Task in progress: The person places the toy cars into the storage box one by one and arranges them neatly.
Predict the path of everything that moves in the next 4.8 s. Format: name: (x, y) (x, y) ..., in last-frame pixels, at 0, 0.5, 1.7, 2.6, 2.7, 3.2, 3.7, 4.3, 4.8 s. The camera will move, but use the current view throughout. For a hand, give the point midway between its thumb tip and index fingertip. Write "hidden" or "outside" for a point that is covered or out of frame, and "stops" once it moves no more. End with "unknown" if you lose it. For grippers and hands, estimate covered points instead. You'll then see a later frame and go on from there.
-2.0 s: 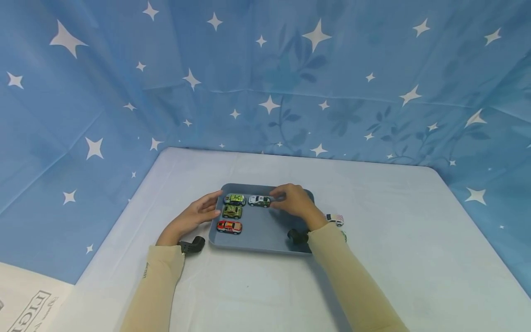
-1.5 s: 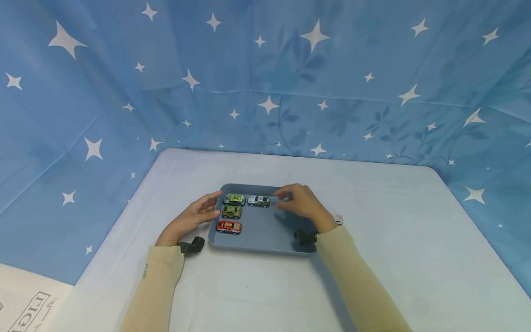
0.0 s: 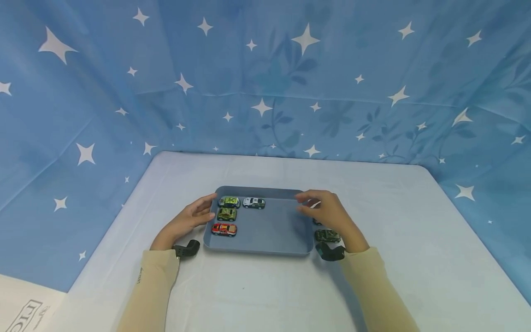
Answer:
white and pink toy car: (319, 220) (319, 220) (319, 220) (319, 220) (319, 220) (328, 219) (329, 217) stops
right hand: (302, 205) (310, 209) (327, 211) (326, 218) stops

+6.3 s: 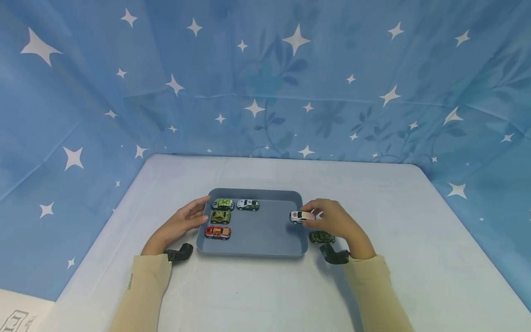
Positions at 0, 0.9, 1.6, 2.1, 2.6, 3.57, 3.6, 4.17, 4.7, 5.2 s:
white and pink toy car: (302, 217) (285, 218) (274, 217) (265, 216) (259, 215) (253, 216) (252, 216) (247, 217) stops
right hand: (306, 220) (289, 220) (278, 220) (269, 219) (263, 216) (257, 218) (256, 218) (251, 218) stops

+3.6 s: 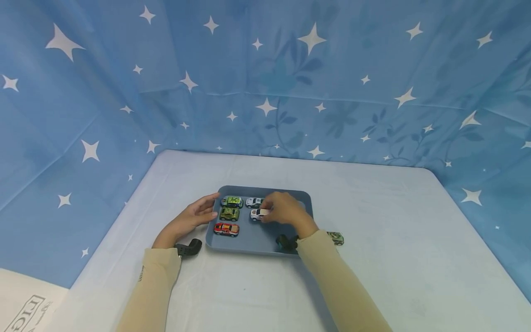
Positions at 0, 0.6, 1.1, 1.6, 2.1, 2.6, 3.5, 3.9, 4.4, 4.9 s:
right hand: (265, 217) (260, 217) (258, 217) (257, 216) (260, 213) (268, 214) (282, 212) (287, 212) (295, 212) (306, 214)

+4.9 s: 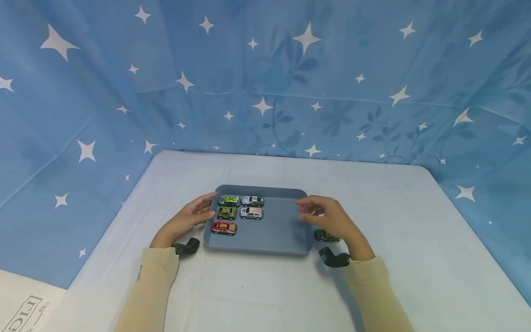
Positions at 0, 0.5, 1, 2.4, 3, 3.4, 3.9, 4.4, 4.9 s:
right hand: (303, 212) (314, 214) (318, 219) (327, 232) (331, 238) (331, 238) (332, 235) (330, 234) (328, 234)

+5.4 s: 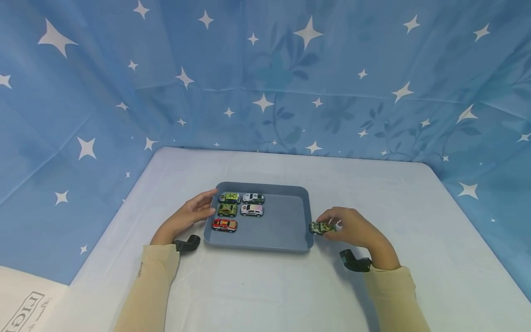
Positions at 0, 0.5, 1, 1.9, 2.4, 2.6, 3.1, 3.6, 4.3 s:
green camouflage toy car: (322, 228) (315, 226) (307, 226) (293, 227) (287, 227) (285, 227) (278, 225) (273, 225) (265, 225)
right hand: (325, 232) (318, 229) (310, 231) (295, 229) (289, 230) (288, 230) (280, 229) (275, 229) (268, 229)

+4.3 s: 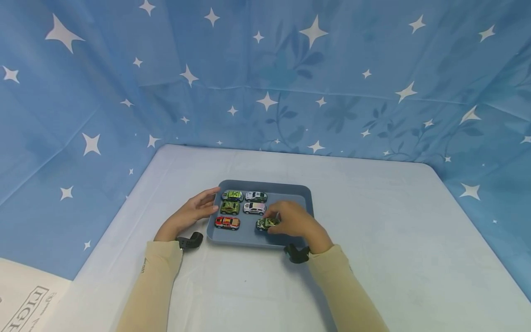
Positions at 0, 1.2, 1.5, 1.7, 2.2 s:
green camouflage toy car: (268, 223) (258, 224) stops
right hand: (271, 227) (260, 228) (258, 227) stops

